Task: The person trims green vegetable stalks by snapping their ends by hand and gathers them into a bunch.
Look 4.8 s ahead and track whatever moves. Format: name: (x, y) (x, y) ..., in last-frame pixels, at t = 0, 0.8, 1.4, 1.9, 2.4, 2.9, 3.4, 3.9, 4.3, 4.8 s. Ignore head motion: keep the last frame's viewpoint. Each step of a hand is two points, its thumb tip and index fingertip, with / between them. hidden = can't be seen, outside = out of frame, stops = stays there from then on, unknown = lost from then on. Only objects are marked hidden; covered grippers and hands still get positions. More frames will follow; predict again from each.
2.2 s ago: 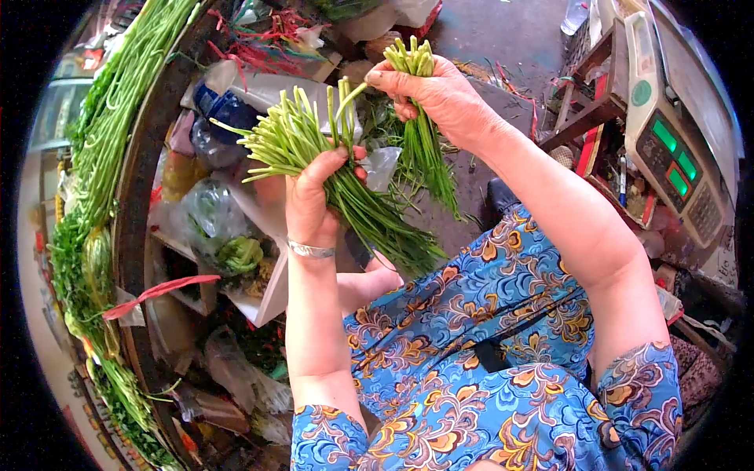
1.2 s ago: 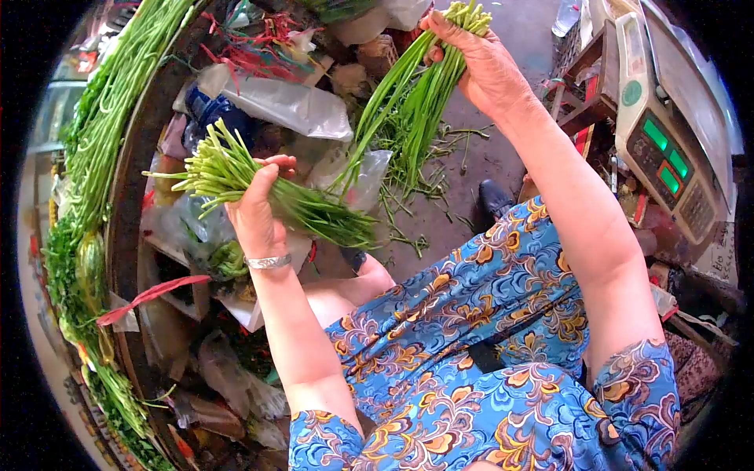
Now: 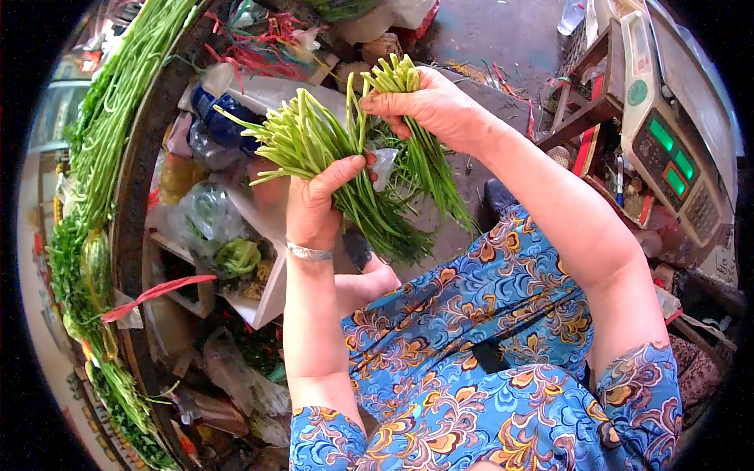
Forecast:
splayed bunch of green stalks: (337, 177) (345, 178) (297, 186) (319, 178) (346, 167) (353, 174) (357, 173) (336, 175) (328, 176) (336, 167)
even-ended bunch of green stalks: (419, 137) (405, 140) (427, 99) (429, 100) (422, 99) (425, 100) (430, 128) (432, 118) (431, 114) (413, 135)
left hand: (358, 161)/(354, 140) (363, 164)/(361, 140) (310, 165)/(306, 157) (341, 162)/(336, 153) (377, 160)/(371, 148) (374, 159)/(367, 148) (380, 164)/(380, 141) (363, 163)/(357, 146) (351, 160)/(346, 144) (360, 154)/(352, 142)
right hand: (365, 106)/(382, 115) (357, 112)/(357, 109) (443, 21)/(429, 26) (418, 31)/(419, 35) (408, 35)/(411, 41) (415, 31)/(409, 43) (378, 99)/(377, 94) (390, 82)/(384, 78) (396, 72)/(387, 69) (366, 116)/(362, 115)

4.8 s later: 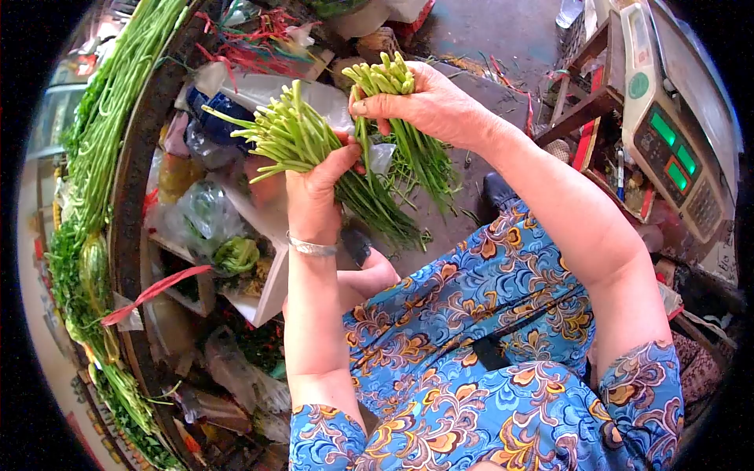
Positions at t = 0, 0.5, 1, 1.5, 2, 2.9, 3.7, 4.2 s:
splayed bunch of green stalks: (329, 164) (317, 171) (351, 175) (330, 174) (337, 174) (281, 186) (352, 185) (334, 176)
even-ended bunch of green stalks: (406, 130) (409, 123) (418, 139) (418, 116) (407, 132) (422, 93) (413, 145) (413, 133)
left hand: (353, 149)/(345, 137) (331, 153)/(326, 138) (378, 176)/(384, 142) (352, 155)/(348, 139) (359, 154)/(351, 142) (290, 163)/(282, 151) (375, 185)/(391, 149) (345, 154)/(352, 137)
right hand: (358, 110)/(354, 110) (369, 98)/(361, 96) (360, 128)/(359, 123) (379, 64)/(386, 71) (357, 111)/(352, 104) (412, 38)/(406, 37) (360, 140)/(367, 137) (363, 110)/(377, 116)

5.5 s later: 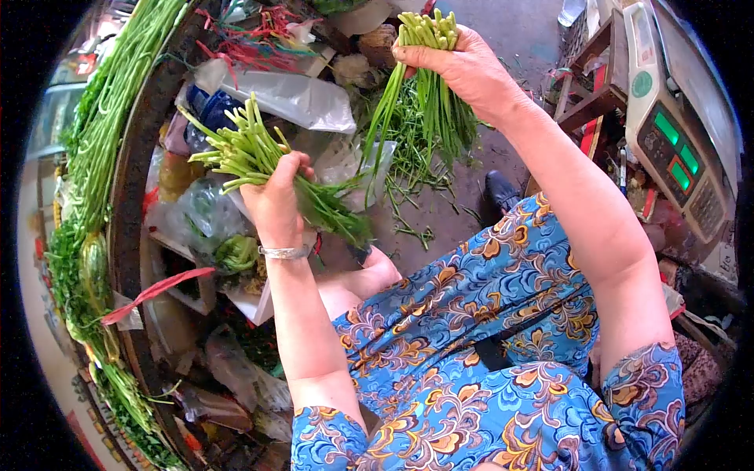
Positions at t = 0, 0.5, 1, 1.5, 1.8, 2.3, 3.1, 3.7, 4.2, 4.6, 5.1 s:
splayed bunch of green stalks: (283, 178) (320, 166) (312, 168) (340, 175) (341, 172) (325, 170) (329, 160) (321, 160) (297, 167) stops
even-ended bunch of green stalks: (432, 88) (414, 116) (413, 123) (409, 127) (409, 129) (411, 133) (412, 134) (411, 136) (429, 131) (447, 104) (432, 104)
left hand: (296, 153)/(288, 147) (349, 149)/(345, 138) (339, 148)/(331, 138) (367, 159)/(358, 147) (372, 159)/(362, 145) (351, 155)/(343, 143) (361, 149)/(348, 141) (351, 147)/(341, 139) (317, 144)/(303, 135) (317, 146)/(304, 134) (321, 144)/(308, 131)
right hand: (400, 54)/(402, 54) (380, 80)/(372, 72) (374, 96)/(371, 97) (369, 106)/(363, 99) (367, 114)/(359, 104) (368, 122)/(365, 113) (367, 124)/(357, 112) (371, 129)/(365, 121) (381, 111)/(376, 100) (398, 76)/(394, 68) (400, 78)/(396, 75)

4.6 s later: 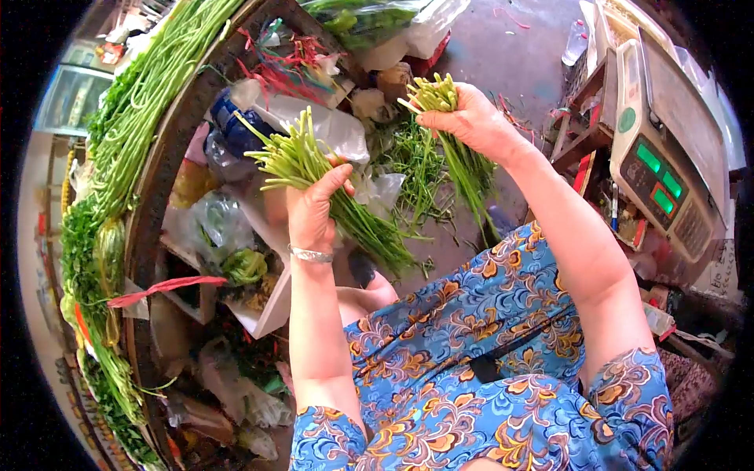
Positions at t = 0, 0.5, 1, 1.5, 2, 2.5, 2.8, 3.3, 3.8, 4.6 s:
splayed bunch of green stalks: (328, 192) (329, 187) (349, 188) (357, 191) (350, 193) (352, 189) (352, 190) (350, 187) (307, 194) (361, 182)
even-ended bunch of green stalks: (456, 144) (443, 142) (436, 159) (425, 174) (435, 152) (429, 164) (429, 165) (430, 157) (459, 112) (429, 147)
left hand: (346, 170)/(334, 158) (349, 169)/(339, 156) (370, 179)/(356, 135) (369, 179)/(379, 145) (358, 167)/(359, 154) (369, 172)/(371, 154) (370, 170)/(362, 156) (372, 171)/(360, 158) (322, 170)/(309, 160) (385, 170)/(380, 157)
right hand: (418, 117)/(414, 109) (419, 119)/(416, 117) (389, 144)/(386, 134) (378, 159)/(374, 154) (398, 117)/(399, 119) (387, 145)/(383, 140) (387, 145)/(386, 142) (394, 125)/(398, 128) (455, 63)/(450, 69) (402, 114)/(400, 105)

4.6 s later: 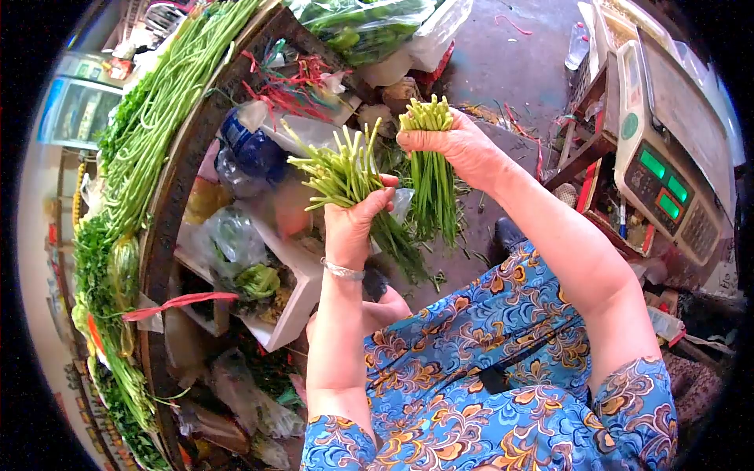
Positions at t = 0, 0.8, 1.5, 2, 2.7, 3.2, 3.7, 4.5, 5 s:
splayed bunch of green stalks: (368, 204) (366, 201) (377, 206) (372, 211) (373, 206) (371, 209) (356, 208) (335, 219) (343, 208)
even-ended bunch of green stalks: (431, 168) (426, 169) (447, 152) (460, 141) (438, 180) (432, 183) (449, 156) (487, 114) (450, 163)
left hand: (390, 191)/(386, 179) (387, 184)/(378, 172) (398, 201)/(394, 186) (390, 197)/(388, 187) (388, 197)/(386, 172) (389, 193)/(386, 180) (369, 190)/(362, 177) (345, 196)/(339, 189) (356, 186)/(349, 179)
right hand: (404, 137)/(402, 127) (397, 150)/(400, 149) (425, 109)/(428, 102) (451, 86)/(451, 82) (399, 155)/(397, 145) (398, 152)/(399, 146) (421, 112)/(422, 110) (494, 55)/(496, 57) (410, 132)/(412, 122)

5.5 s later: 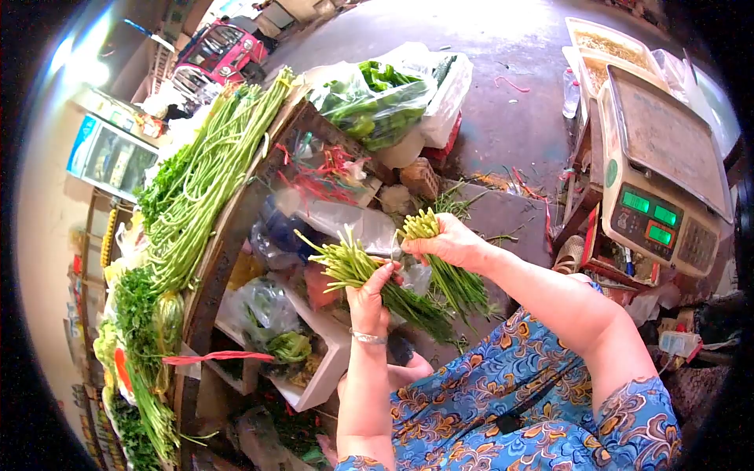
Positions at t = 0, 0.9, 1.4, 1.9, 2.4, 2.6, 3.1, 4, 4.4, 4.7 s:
splayed bunch of green stalks: (377, 284) (352, 293) (369, 286) (401, 290) (389, 288) (382, 288) (388, 285) (375, 286) (377, 286) (383, 283)
even-ended bunch of green stalks: (444, 264) (477, 208) (454, 231) (444, 271) (444, 262) (443, 259) (435, 268) (441, 255) (445, 258) (435, 266)
left hand: (388, 265)/(383, 260) (360, 272)/(352, 266) (384, 276)/(379, 260) (422, 291)/(425, 269) (400, 274)/(399, 263) (396, 273)/(394, 265) (409, 272)/(401, 265) (384, 271)/(382, 263) (382, 271)/(379, 262) (394, 269)/(388, 259)
right hand: (405, 246)/(406, 244) (473, 150)/(475, 156) (429, 201)/(434, 201) (405, 269)/(409, 267) (409, 247)/(411, 246) (410, 235)/(412, 234) (402, 255)/(401, 251) (409, 236)/(402, 218) (408, 246)/(410, 242) (400, 255)/(400, 251)

